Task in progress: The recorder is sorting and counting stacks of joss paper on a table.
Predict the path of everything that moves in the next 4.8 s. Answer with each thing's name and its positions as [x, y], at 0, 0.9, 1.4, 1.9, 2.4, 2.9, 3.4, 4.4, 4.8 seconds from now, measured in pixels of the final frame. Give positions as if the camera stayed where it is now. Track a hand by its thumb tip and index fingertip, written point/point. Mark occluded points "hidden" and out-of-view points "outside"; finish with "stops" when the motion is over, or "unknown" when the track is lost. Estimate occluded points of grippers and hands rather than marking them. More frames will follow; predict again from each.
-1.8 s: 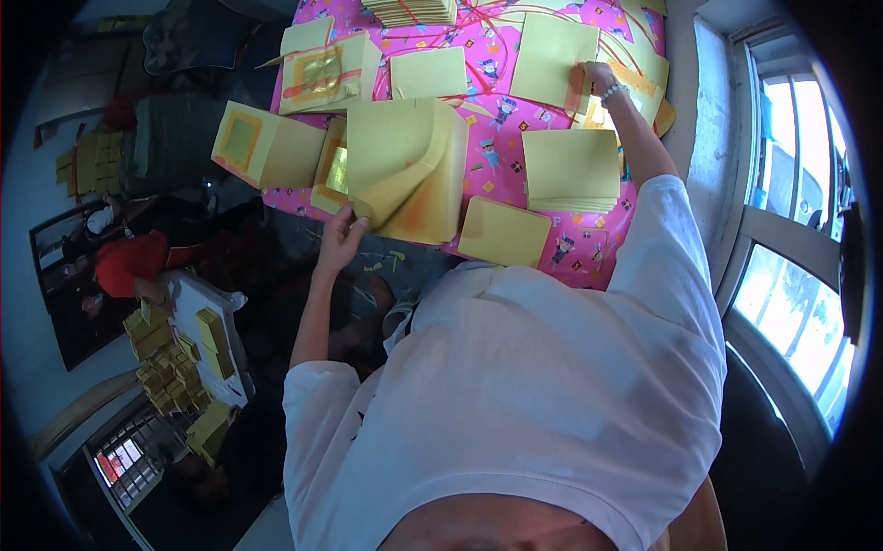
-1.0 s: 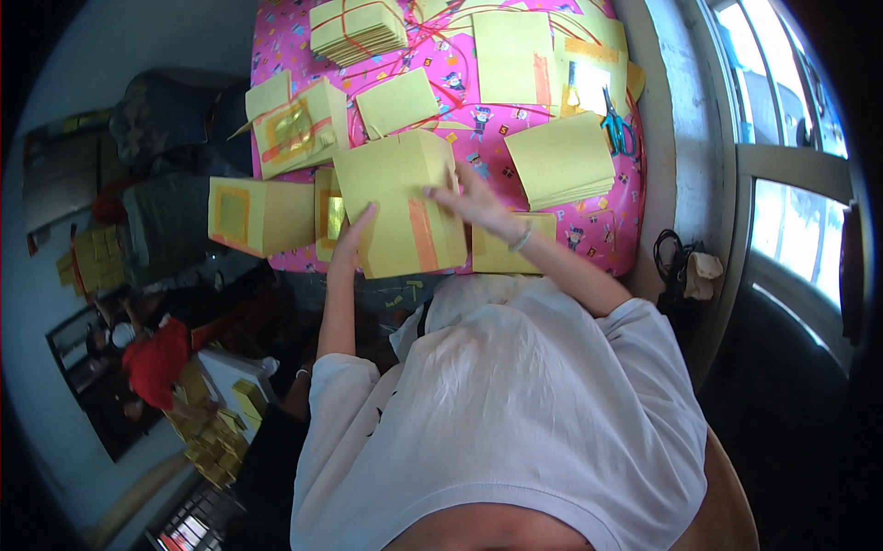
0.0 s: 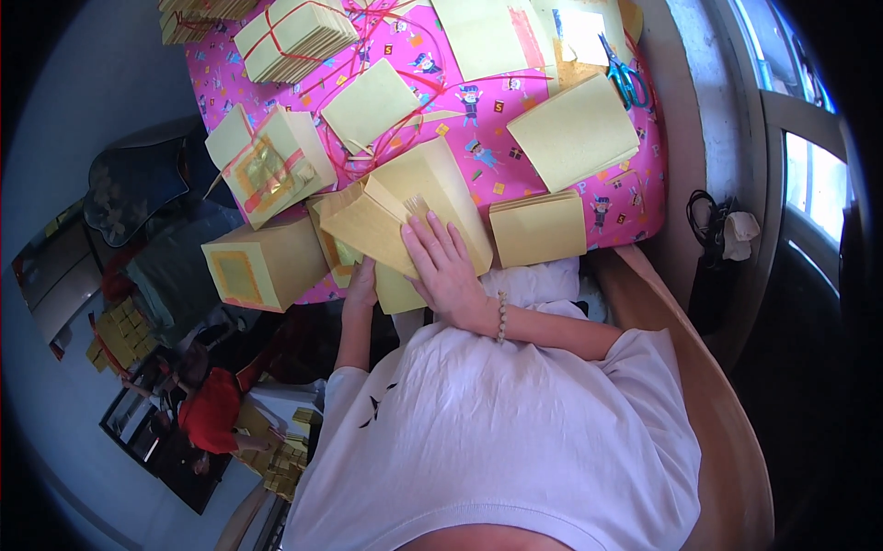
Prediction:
thick stack of yellow joss paper with orange stripe: [384, 227] [372, 237] [369, 240] stops
right hand: [416, 277]/[411, 224] [422, 275]/[407, 235] [421, 280]/[403, 240] stops

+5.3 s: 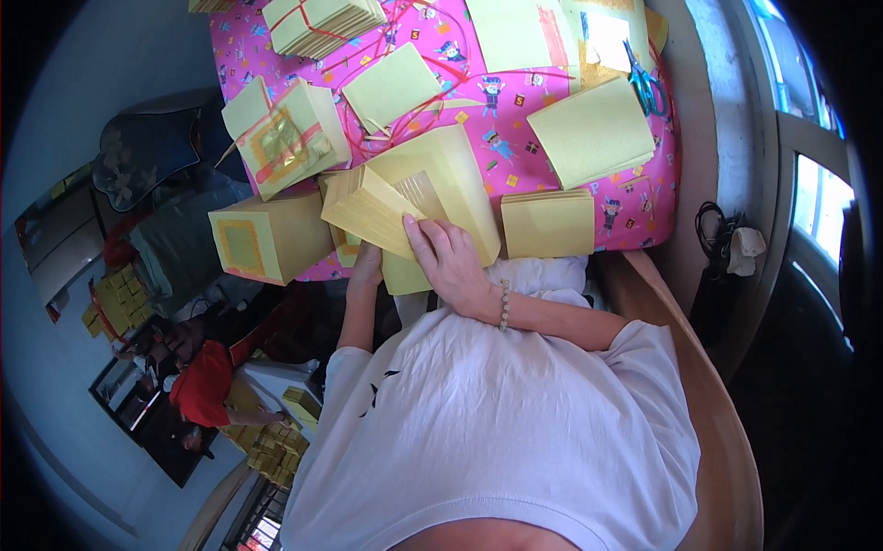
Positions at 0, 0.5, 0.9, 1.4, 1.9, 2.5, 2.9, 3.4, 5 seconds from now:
thick stack of yellow joss paper with orange stripe: [375, 216] [379, 207] [384, 197] [393, 215] [394, 217] [392, 221] [391, 222] [380, 222] [387, 209]
left hand: [377, 225]/[386, 215] [389, 221]/[349, 214] [407, 191]/[378, 196] [386, 212]/[377, 202] [386, 216]/[380, 203] [381, 223]/[376, 208] [380, 225]/[375, 211] [380, 224]/[375, 210] [392, 217]/[383, 205]
right hand: [428, 257]/[412, 218] [436, 233]/[424, 196] [430, 235]/[420, 198] [455, 186]/[442, 170] [464, 183]/[455, 165] [458, 192]/[454, 183] [460, 196]/[455, 180] [438, 258]/[425, 226] [424, 253]/[435, 205]

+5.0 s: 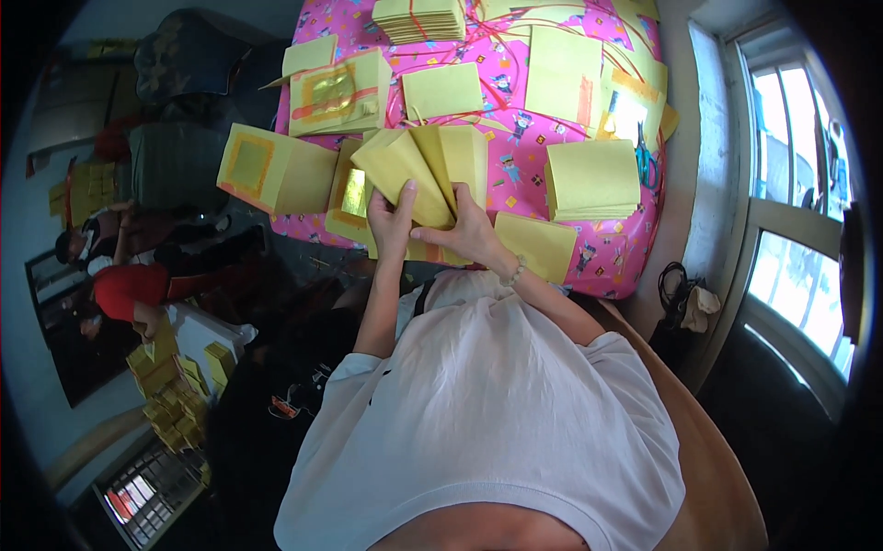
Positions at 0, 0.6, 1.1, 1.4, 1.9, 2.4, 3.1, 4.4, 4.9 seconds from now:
thick stack of yellow joss paper with orange stripe: [406, 176] [410, 192] [370, 198] [394, 177] [421, 200] stops
thin stack of yellow joss paper with orange stripe: [563, 76] [563, 76] [563, 76] [563, 76] [563, 76] [564, 77] [554, 75] [434, 162] [421, 201]
left hand: [408, 184]/[402, 173] [357, 200]/[351, 191] [341, 235]/[348, 210] [368, 210]/[380, 186] [403, 221]/[404, 209] unknown
right hand: [422, 225]/[446, 190] [436, 202]/[446, 185] [404, 211]/[404, 176] [425, 162]/[426, 148] [591, 79]/[600, 93] [579, 85]/[608, 85] [577, 69]/[590, 67] [479, 148]/[471, 139] [451, 166]/[447, 157]

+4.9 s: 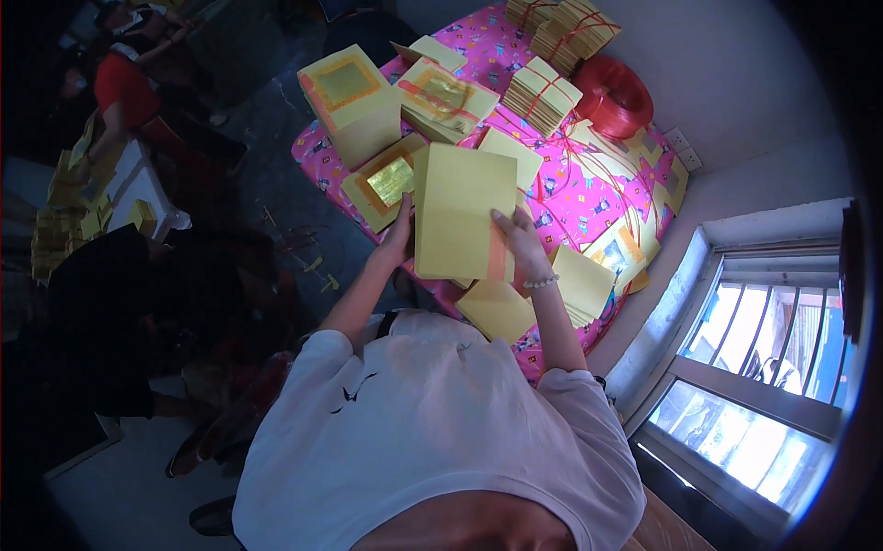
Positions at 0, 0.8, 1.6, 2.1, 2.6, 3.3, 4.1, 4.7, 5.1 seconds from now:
thick stack of yellow joss paper with orange stripe: [448, 216] [455, 264] [260, 443] [293, 441] [280, 418] [124, 211] [113, 203] stops
thin stack of yellow joss paper with orange stripe: [472, 214] [481, 193] [451, 212] [455, 205] hidden hidden hidden hidden hidden
left hand: [407, 194]/[436, 203] [410, 202]/[412, 211] [413, 211]/[399, 200] [382, 190]/[412, 202] [415, 208]/[409, 188] [199, 199]/[198, 188] [132, 214]/[129, 215] [124, 222]/[120, 227] [122, 219]/[118, 223]
right hand: [497, 209]/[493, 202] [500, 195]/[491, 192] [476, 209]/[471, 195] [484, 204]/[476, 198] [466, 198]/[469, 187] [241, 159]/[241, 156] [332, 179]/[333, 178] [346, 189]/[346, 189] [341, 187]/[341, 187]

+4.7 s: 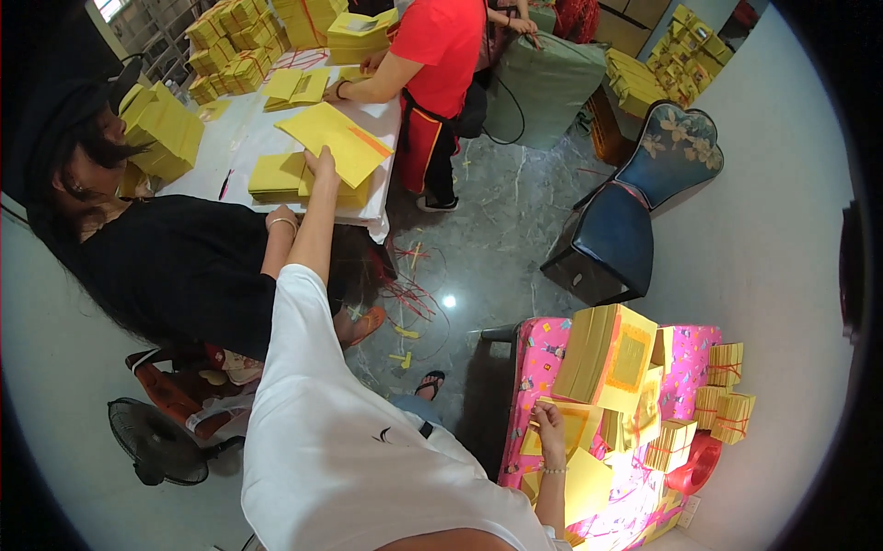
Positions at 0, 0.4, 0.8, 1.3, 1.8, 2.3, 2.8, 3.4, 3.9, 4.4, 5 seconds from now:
thick stack of yellow joss paper with orange stripe: [334, 142] [338, 137] [333, 140] hidden hidden hidden hidden [339, 424] stops
stack of plain yellow joss paper: [579, 486] [579, 486] [579, 486] [577, 487] [574, 487] [571, 489] [582, 486] [657, 485] [621, 478] [577, 492] [546, 451]
left hand: [326, 146]/[316, 141] [328, 141]/[319, 135] [320, 134]/[304, 131] [327, 162]/[325, 154] [378, 197]/[373, 187] [484, 445]/[489, 429] [493, 467]/[493, 454] [490, 468]/[490, 454] [487, 466]/[488, 451] [505, 439]/[519, 439] [507, 405]/[540, 407]
right hand: [538, 409]/[536, 406] [537, 405]/[535, 401] [539, 405]/[537, 402] [543, 430]/[541, 428] [525, 498]/[561, 495] [505, 515]/[550, 503] [538, 510]/[556, 497] [676, 497]/[679, 492] [650, 474]/[655, 460] [577, 491]/[589, 475] [537, 478]/[552, 458]

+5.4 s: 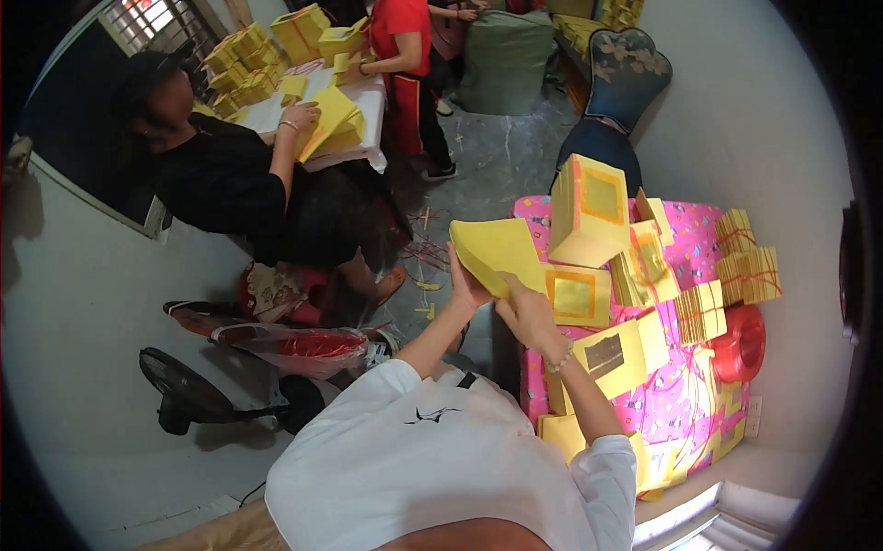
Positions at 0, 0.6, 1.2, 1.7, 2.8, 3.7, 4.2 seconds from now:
stack of plain yellow joss paper: [499, 253] [478, 235] [478, 251] [478, 229] [290, 98] hidden hidden
left hand: [446, 242]/[493, 235] [427, 228]/[470, 223] [437, 230]/[470, 229] [437, 237]/[466, 228] [431, 241]/[447, 239] [407, 304]/[417, 305] [497, 294]/[504, 297]
right hand: [503, 301]/[506, 274] [480, 279]/[487, 261] [477, 255]/[478, 268] [475, 270]/[466, 247] [439, 261]/[426, 247] [433, 285]/[425, 268] [583, 380]/[592, 370]

